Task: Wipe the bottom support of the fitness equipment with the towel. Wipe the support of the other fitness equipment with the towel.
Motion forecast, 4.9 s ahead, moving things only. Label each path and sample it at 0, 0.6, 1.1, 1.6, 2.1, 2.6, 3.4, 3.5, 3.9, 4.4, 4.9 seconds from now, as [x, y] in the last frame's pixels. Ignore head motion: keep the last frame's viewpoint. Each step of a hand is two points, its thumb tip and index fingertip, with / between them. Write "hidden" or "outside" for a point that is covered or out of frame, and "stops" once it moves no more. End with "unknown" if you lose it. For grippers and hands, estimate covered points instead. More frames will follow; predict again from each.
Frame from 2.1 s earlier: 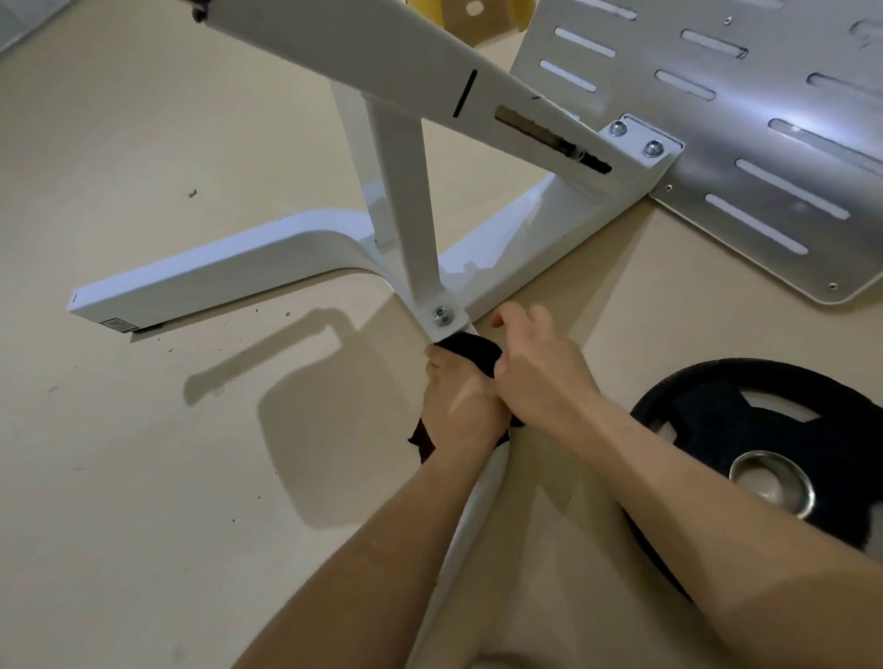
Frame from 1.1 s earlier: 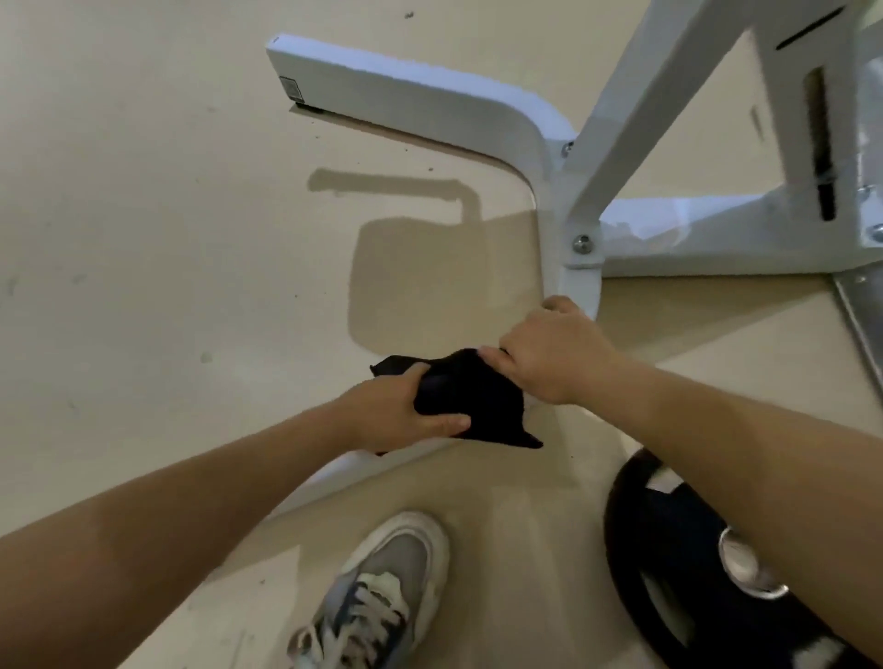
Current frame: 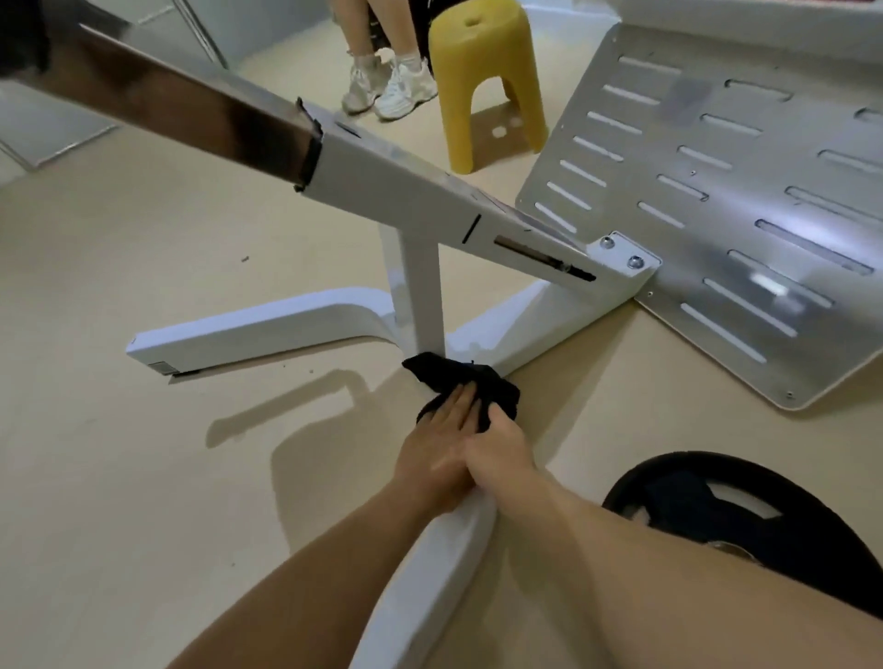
black towel: [466, 385] [501, 406] [511, 376] [638, 310] [639, 295] [545, 224] [507, 196] [527, 215] [591, 350] hidden hidden
left hand: [487, 449]/[483, 389] [487, 379]/[474, 333] [493, 376]/[495, 353] [494, 408]/[478, 418] [492, 407]/[483, 417] [489, 338]/[513, 330] [507, 250]/[510, 198] [532, 270]/[535, 231] [557, 278]/[575, 314] outside unknown
right hand: [470, 435]/[476, 409] [521, 441]/[512, 414] [487, 381]/[498, 372] [591, 313]/[638, 290] [594, 309]/[634, 279] [552, 258]/[530, 200] [520, 251]/[516, 181] [549, 261]/[549, 197] [664, 238]/[640, 286] unknown

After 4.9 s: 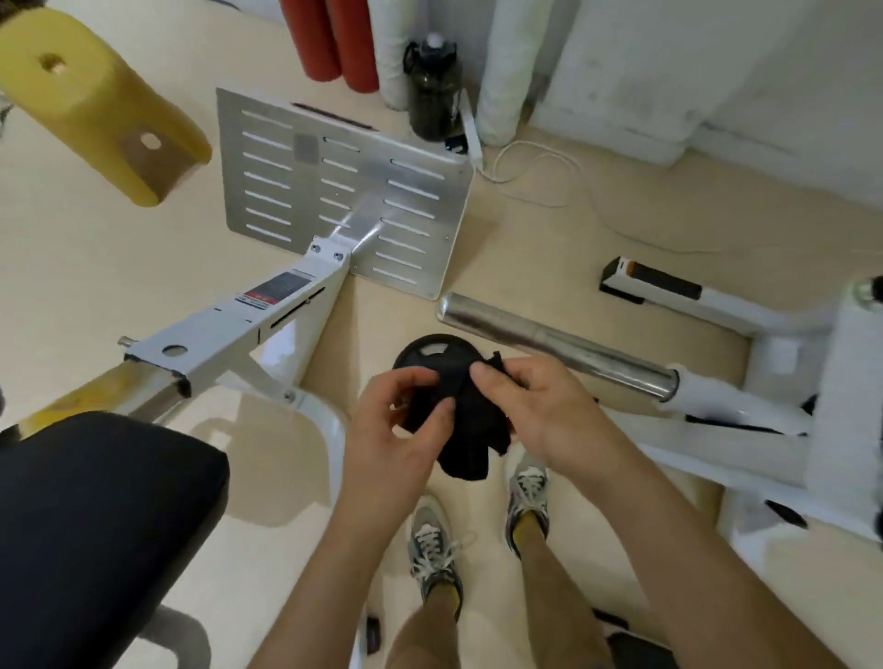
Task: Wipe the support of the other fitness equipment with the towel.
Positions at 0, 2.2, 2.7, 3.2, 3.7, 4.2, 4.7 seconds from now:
black towel: [466, 414] [843, 322] [835, 367] [826, 410] [758, 477] [772, 415] [787, 441]
left hand: [450, 401]/[444, 377] outside unknown
right hand: [470, 361]/[471, 404] [835, 357]/[863, 342] unknown

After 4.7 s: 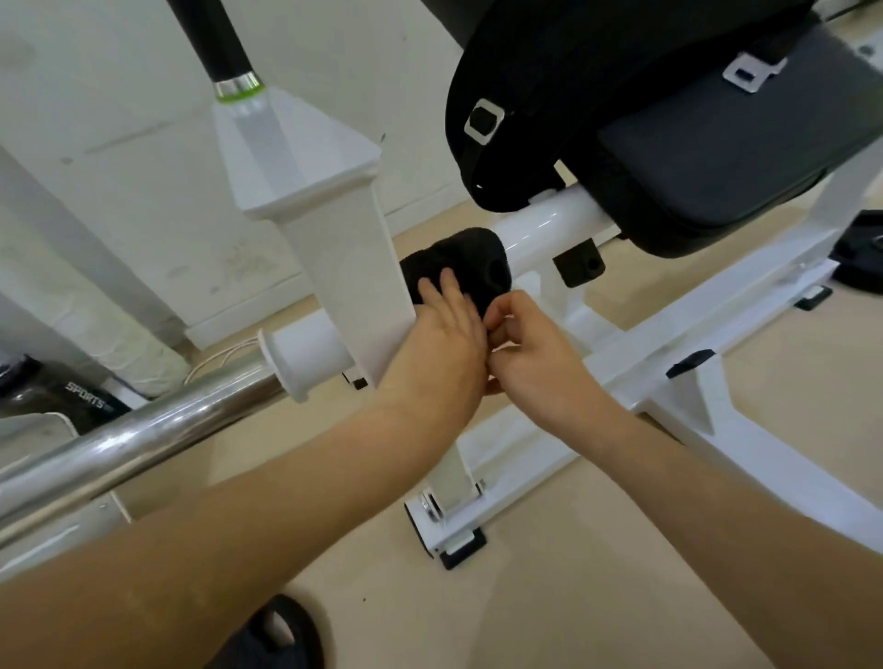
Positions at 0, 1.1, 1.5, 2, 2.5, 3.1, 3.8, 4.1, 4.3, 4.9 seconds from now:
black towel: [459, 272] [342, 360] [333, 348] [287, 322] [334, 359] [314, 535] [403, 418] [420, 483] [401, 504] [451, 478]
left hand: [476, 350]/[472, 288] [354, 394]/[342, 299] [350, 380]/[331, 330] [258, 319]/[281, 276] [343, 383]/[322, 352] [318, 491]/[332, 475] [369, 439]/[367, 433] [403, 496]/[408, 501] [395, 466]/[402, 465] [430, 506]/[433, 502]
right hand: [487, 357]/[478, 325] [317, 452]/[309, 393] [330, 434]/[323, 363] [293, 384]/[313, 327] [333, 451]/[333, 389] [354, 519]/[358, 502] [363, 397]/[436, 364] [390, 466]/[448, 432] [374, 394]/[433, 367] [420, 483]/[456, 445]

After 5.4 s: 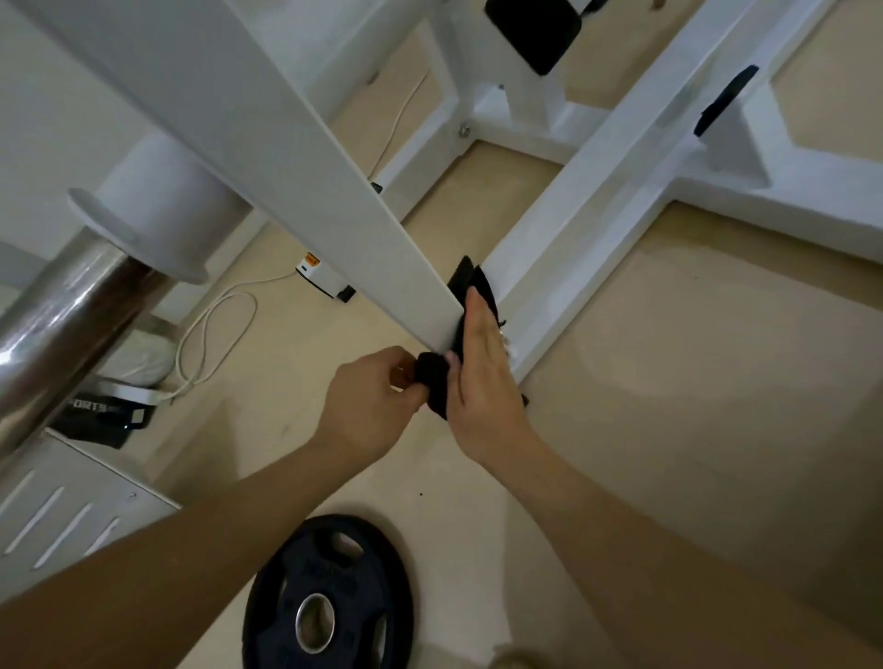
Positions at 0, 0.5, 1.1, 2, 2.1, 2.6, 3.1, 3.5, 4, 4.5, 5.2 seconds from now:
black towel: [455, 345] [511, 392] [506, 378] [478, 396] [486, 401] [522, 361] [540, 311] [557, 314] [478, 231] [556, 224] [517, 273]
left hand: [424, 383]/[421, 378] [461, 394]/[467, 409] [481, 428]/[477, 399] [460, 408]/[442, 373] [473, 436]/[461, 396] [496, 462]/[498, 422] [517, 393]/[523, 367] [528, 380]/[515, 387] [489, 282]/[468, 221] [571, 266]/[518, 187] [506, 304]/[483, 227]
right hand: [449, 349]/[470, 292] [518, 372]/[506, 379] [498, 394]/[503, 395] [480, 402]/[501, 375] [487, 406]/[505, 382] [510, 392]/[508, 360] [536, 362]/[526, 333] [571, 318]/[553, 281] [495, 315]/[515, 319] [556, 288]/[554, 247] [543, 330]/[544, 290]

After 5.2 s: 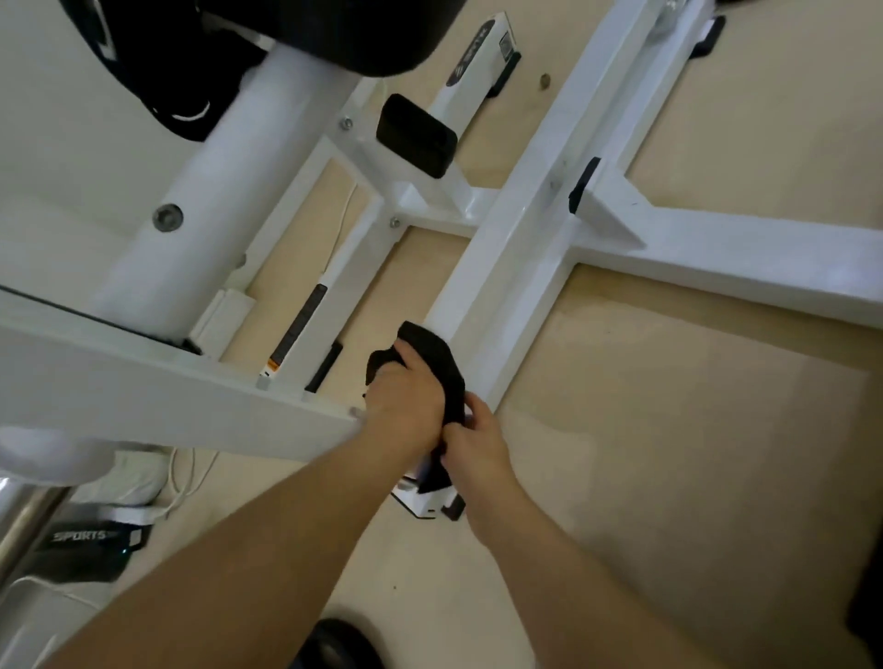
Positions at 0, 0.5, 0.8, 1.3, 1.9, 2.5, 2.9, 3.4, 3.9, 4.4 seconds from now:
black towel: [428, 372] [543, 202] [527, 211] [500, 356] [556, 303] [542, 313] [501, 375] [570, 267] [638, 279] [634, 210]
left hand: [429, 398]/[394, 333] [554, 225]/[505, 170] [535, 237]/[489, 184] [499, 406]/[495, 357] [548, 307]/[521, 262] [506, 424]/[512, 375] [502, 429]/[489, 366] [565, 275]/[558, 232] [648, 271]/[668, 236] [648, 226]/[681, 183]
right hand: [449, 430]/[452, 386] [517, 287]/[553, 235] [549, 208]/[564, 197] [517, 374]/[526, 394] [564, 358]/[575, 326] [528, 300]/[543, 300] [506, 382]/[500, 399] [575, 361]/[583, 335] [619, 302]/[608, 304] [684, 266]/[684, 234]

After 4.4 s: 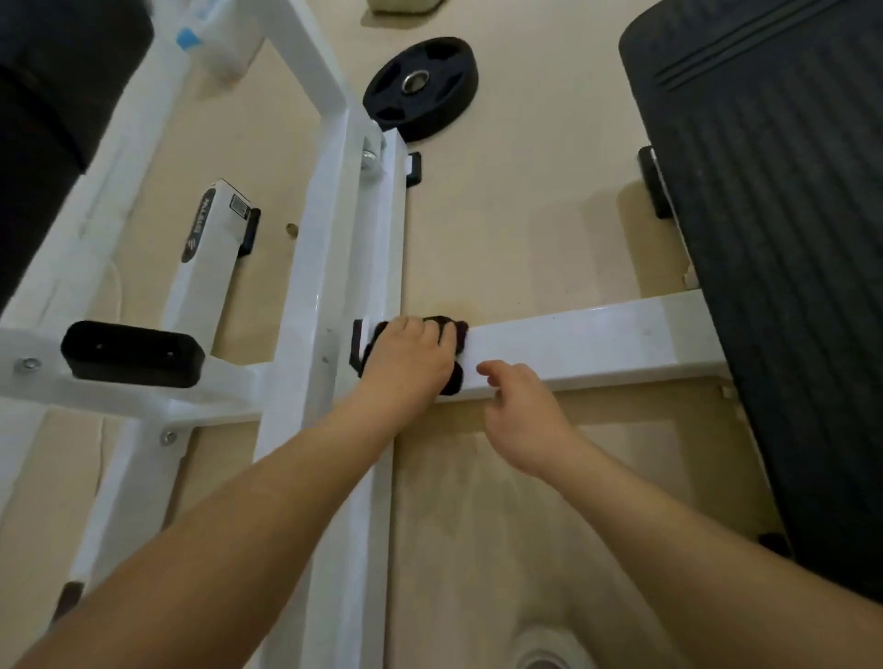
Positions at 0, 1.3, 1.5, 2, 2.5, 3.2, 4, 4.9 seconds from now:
black towel: [421, 348] [523, 332] [653, 313] [578, 314] [508, 320] [633, 326] [513, 340] [327, 350]
left hand: [440, 359]/[449, 309] [475, 428]/[490, 372] [526, 434]/[543, 368] [536, 366]/[554, 328] [459, 367]/[478, 329] [522, 355]/[538, 329] [434, 309]/[445, 291] [331, 343]/[275, 308]
right hand: [490, 398]/[475, 361] [514, 364]/[506, 301] [641, 356]/[646, 274] [547, 363]/[589, 301] [491, 335]/[512, 294] [596, 307]/[613, 299] [556, 291]/[521, 278] [386, 374]/[382, 322]

